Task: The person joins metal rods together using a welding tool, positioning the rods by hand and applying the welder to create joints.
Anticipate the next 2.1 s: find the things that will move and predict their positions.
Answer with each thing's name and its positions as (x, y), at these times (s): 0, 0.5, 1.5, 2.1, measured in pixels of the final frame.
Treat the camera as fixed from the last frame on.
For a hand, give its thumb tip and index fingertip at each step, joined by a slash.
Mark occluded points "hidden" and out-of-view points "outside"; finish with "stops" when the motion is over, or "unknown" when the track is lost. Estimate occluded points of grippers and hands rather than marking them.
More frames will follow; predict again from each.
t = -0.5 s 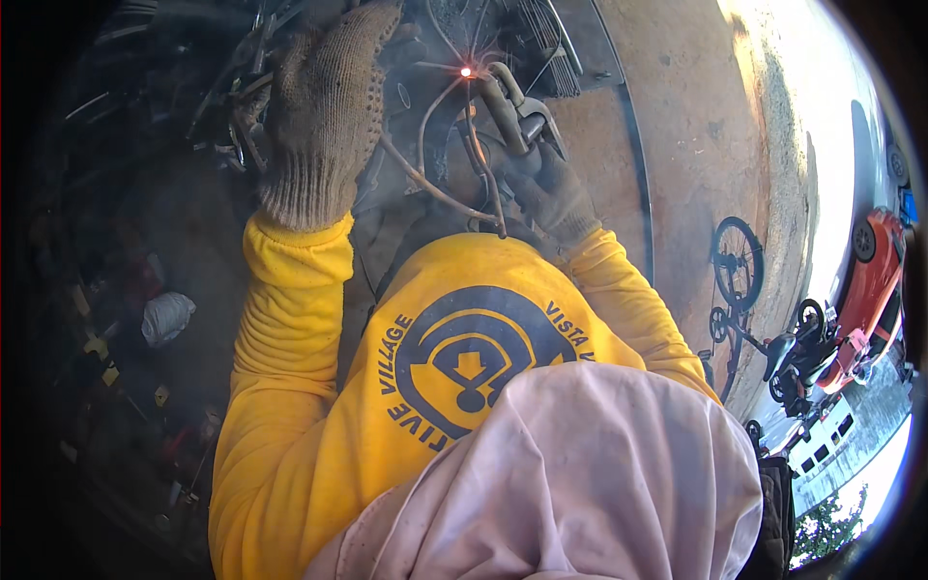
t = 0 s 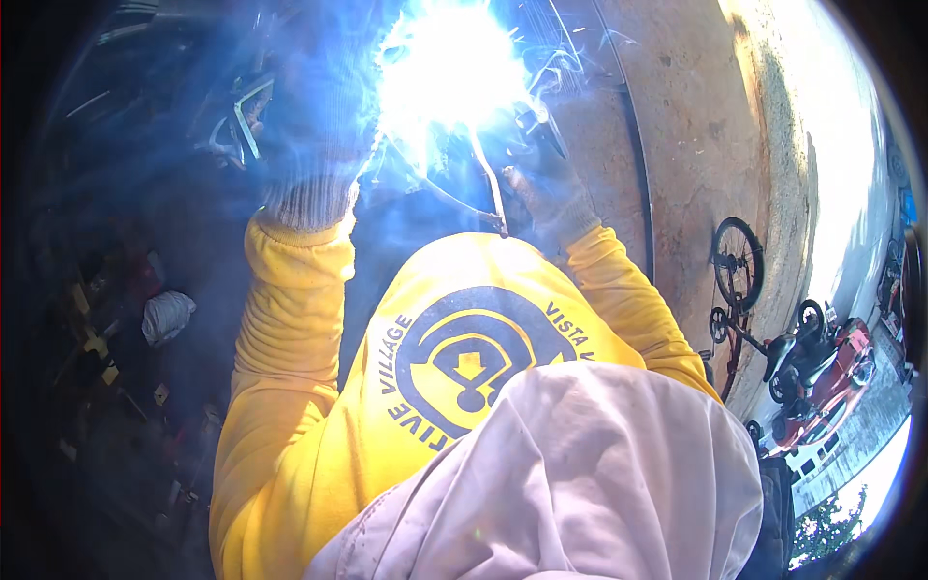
welding electrode holder: (534, 116) (541, 70) (542, 61) (623, 28)
curved metal rod frame: (464, 78) (494, 14) outside outside
left hand: (310, 30)/outside outside outside outside
right hand: (501, 168)/(515, 134) (527, 125)/(532, 94) (538, 115)/(543, 103) (601, 76)/(607, 67)

